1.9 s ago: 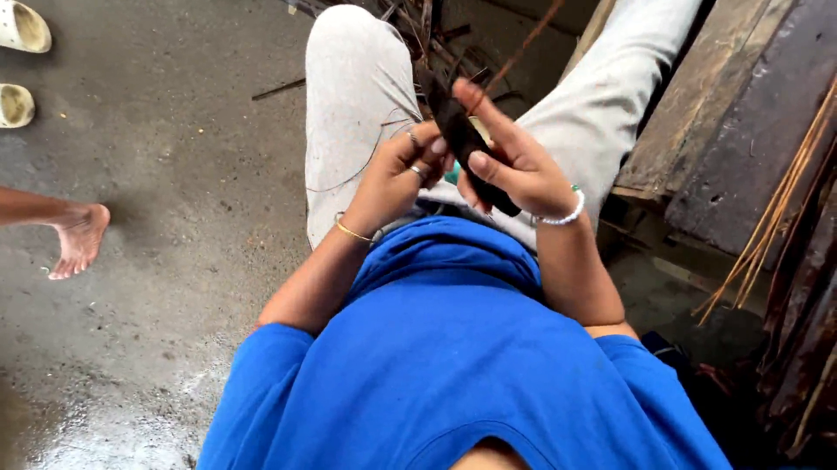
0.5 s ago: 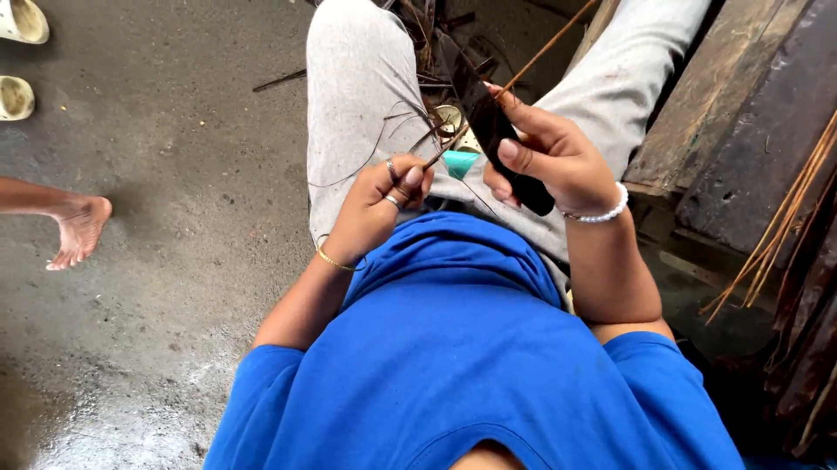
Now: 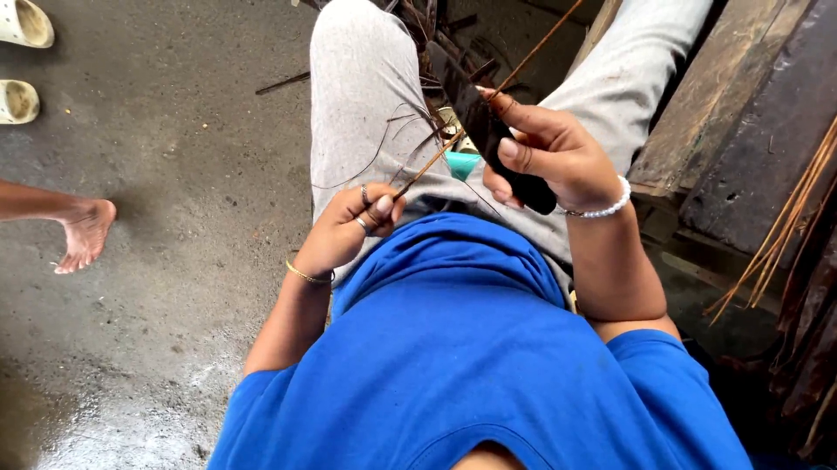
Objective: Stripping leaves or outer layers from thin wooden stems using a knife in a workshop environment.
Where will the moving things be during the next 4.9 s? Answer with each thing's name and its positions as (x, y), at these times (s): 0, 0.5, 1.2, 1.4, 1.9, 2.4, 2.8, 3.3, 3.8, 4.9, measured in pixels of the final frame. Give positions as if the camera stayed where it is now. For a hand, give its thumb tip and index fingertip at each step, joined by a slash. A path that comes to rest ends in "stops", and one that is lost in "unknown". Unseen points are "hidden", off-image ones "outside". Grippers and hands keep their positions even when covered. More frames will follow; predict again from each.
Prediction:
black-handled knife: (489, 133) (471, 152) (564, 98) (542, 104) (588, 81) (489, 146) (539, 111) (578, 93) (472, 153) (533, 104)
thin orange-brown stem: (494, 94) (497, 100) (511, 102) (501, 103) (517, 88) (513, 97) (516, 105) (511, 102) (501, 92) (511, 99)
left hand: (392, 200)/(394, 222) (387, 195)/(390, 214) (350, 213)/(357, 227) (338, 223)/(342, 240) (369, 210)/(377, 189) (436, 160)/(460, 152) (420, 188)/(434, 187) (387, 210)/(399, 218) (436, 166)/(451, 158) (398, 204)/(411, 200)
right hand: (504, 150)/(482, 91) (491, 165)/(460, 99) (569, 112)/(564, 40) (550, 117)/(542, 57) (589, 84)/(605, 20) (499, 161)/(484, 91) (545, 128)/(537, 64) (573, 107)/(579, 38) (479, 166)/(468, 115) (537, 117)/(532, 52)

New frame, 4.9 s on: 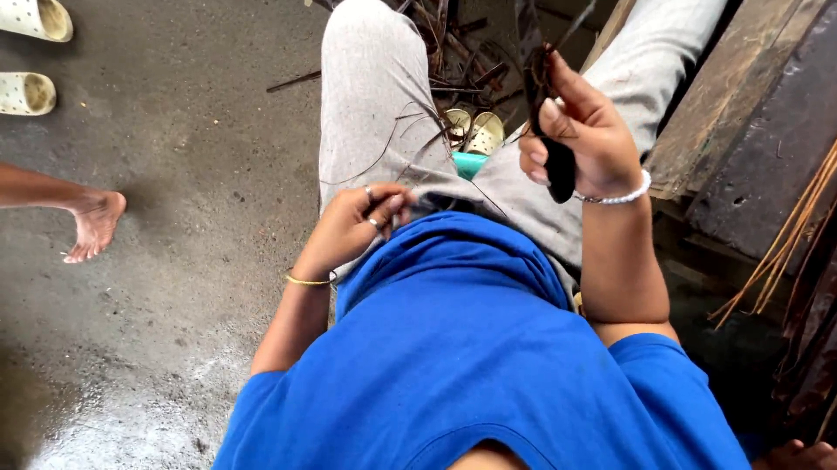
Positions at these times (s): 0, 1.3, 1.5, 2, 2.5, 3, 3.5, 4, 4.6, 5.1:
black-handled knife: (541, 104) (494, 123) (521, 104) (521, 85) (671, 14) (515, 89) (534, 74) (539, 72) (455, 140) (465, 150)
thin orange-brown stem: (521, 99) (484, 86) (484, 84) (462, 93) (433, 124) (202, 52) (367, 84) (477, 79) (485, 96) (487, 102)
left hand: (405, 201)/(418, 198) (392, 195)/(400, 213) (386, 199)/(394, 217) (364, 209)/(371, 227) (327, 202)/(337, 215) (18, 170)/(15, 153) (97, 168)/(88, 152) (165, 150)/(127, 186) (436, 145)/(445, 147) (446, 148)/(459, 136)
right hand: (545, 117)/(542, 54) (503, 134)/(492, 76) (522, 110)/(520, 48) (529, 76)/(527, 16) outside (513, 101)/(499, 61) (541, 67)/(533, 10) (531, 93)/(541, 40) (463, 155)/(455, 95) (473, 162)/(459, 106)

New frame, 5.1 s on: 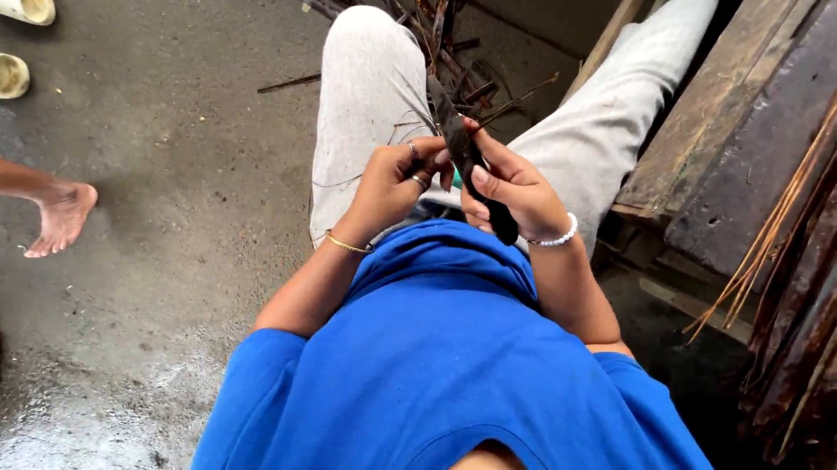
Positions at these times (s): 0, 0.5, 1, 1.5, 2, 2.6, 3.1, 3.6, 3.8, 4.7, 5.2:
black-handled knife: (467, 159) (501, 104) (504, 115) (543, 89) (456, 164) (534, 129) (463, 169) (483, 163) (579, 121) (483, 161) (492, 141)
thin orange-brown stem: (490, 115) (461, 128) (457, 120) (439, 124) (458, 128) (445, 140) (456, 145) (458, 163) (445, 182) (513, 85) (512, 86)
left hand: (448, 156)/(461, 145) (433, 162)/(444, 158) (429, 157)/(438, 154) (412, 157)/(416, 154) (431, 160)/(436, 159) (419, 173)/(426, 178) (428, 174)/(436, 184) (432, 187)/(435, 203) (423, 201)/(422, 215) (405, 177)/(453, 174) (422, 191)/(424, 173)
right hand: (474, 171)/(463, 116) (500, 113)/(495, 64) (506, 105)/(499, 56) (539, 84)/(561, 26) (465, 164)/(455, 122) (542, 110)/(535, 78) (472, 174)/(455, 129) (494, 174)/(475, 129) (587, 106)/(578, 61) (492, 173)/(474, 123) (489, 151)/(487, 93)

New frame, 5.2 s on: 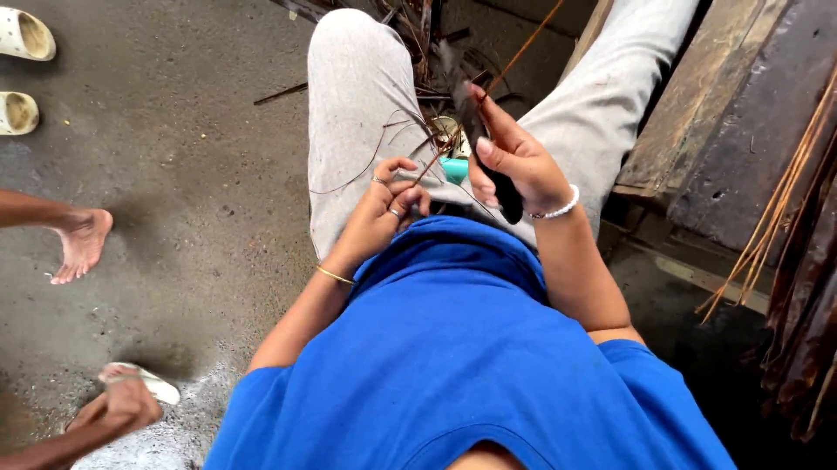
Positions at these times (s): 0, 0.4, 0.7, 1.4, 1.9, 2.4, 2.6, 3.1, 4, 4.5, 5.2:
black-handled knife: (479, 137) (449, 167) (554, 92) (478, 105) (469, 101) (462, 106) (462, 107) (459, 109) (463, 100) (509, 103) (438, 124)
thin orange-brown stem: (497, 78) (481, 78) (392, 110) (805, 158) outside (768, 166) stops
stem with dark brown leaf: hidden hidden hidden outside outside outside outside outside outside (390, 19) (481, 31)
left hand: (415, 193)/(416, 175) (408, 174)/(420, 180) (373, 169)/(383, 178) (731, 240)/(720, 244) (738, 274)/(715, 293) (799, 333)/(747, 329) outside outside/(835, 327) (755, 205)/(779, 141) (396, 78)/(406, 57) (424, 115)/(437, 123)
right hand: (476, 148)/(469, 90) (455, 172)/(439, 125) (555, 81)/(568, 35) (473, 106)/(485, 72) (467, 104)/(474, 68) (461, 109)/(465, 72) (460, 108)/(465, 71) (458, 109)/(462, 71) (463, 108)/(467, 70) (505, 110)/(518, 61) (444, 131)/(420, 81)

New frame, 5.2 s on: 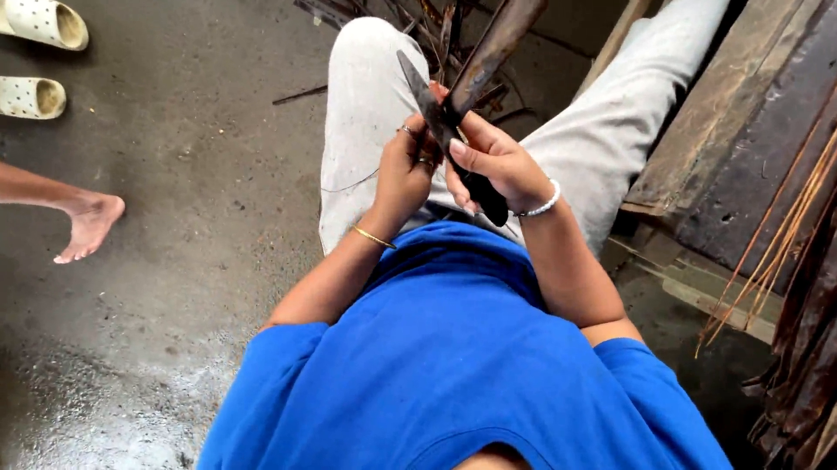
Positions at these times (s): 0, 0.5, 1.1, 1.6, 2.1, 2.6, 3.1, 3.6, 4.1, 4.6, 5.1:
black-handled knife: (447, 137) (461, 169) (461, 187) (449, 200) (476, 154) (494, 119) (483, 128) (538, 101) (635, 77) (641, 75) (557, 98)
stem with dark brown leaf: (494, 50) (490, 72) (515, 88) (503, 86) (496, 88) (454, 97) (450, 82) (434, 97) (409, 92) (332, 49) (386, 51)
left hand: (434, 128)/(447, 136) (439, 172)/(430, 179) (440, 180)/(435, 195) (424, 205)/(411, 207) (415, 180)/(406, 206) (341, 145)/(354, 131) (382, 153)/(388, 146) (275, 178)/(306, 163) (171, 181)/(190, 151) (196, 87)/(206, 35) (416, 10)/(418, 8)
right hand: (453, 144)/(432, 95) (473, 181)/(438, 142) (473, 194)/(445, 154) (467, 208)/(444, 173) (478, 154)/(473, 103) (484, 118)/(498, 66) (478, 121)/(490, 75) (540, 86)/(565, 44) (653, 49)/(675, 25) (647, 65)/(675, 52) (550, 102)/(576, 66)

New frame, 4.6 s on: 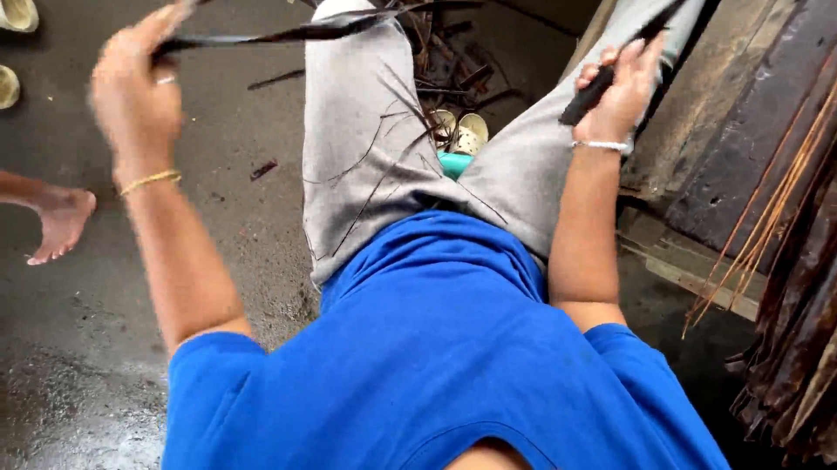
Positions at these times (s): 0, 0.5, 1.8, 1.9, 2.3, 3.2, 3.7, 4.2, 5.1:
black-handled knife: (628, 55) (544, 80) (450, 156) (446, 158) (445, 164) (495, 140) (518, 129) (468, 158) (429, 188)
stem with dark brown leaf: (307, 31) (366, 33) (488, 88) (489, 96) (497, 99) (509, 100) (503, 114) (492, 100) (484, 104)
left hand: (161, 74)/(168, 17) outside (431, 163)/(437, 151) (431, 164)/(432, 155) (438, 153)/(439, 158) (427, 176)/(419, 195) (407, 186)/(409, 197) (397, 184)/(399, 194) (389, 186)/(395, 184)
right hand: (634, 44)/(662, 31) (537, 85)/(563, 47) (452, 167)/(449, 107) (446, 169)/(442, 112) (448, 174)/(436, 125) (495, 154)/(491, 97) (513, 142)/(520, 87) (474, 166)/(474, 106) (436, 201)/(416, 148)

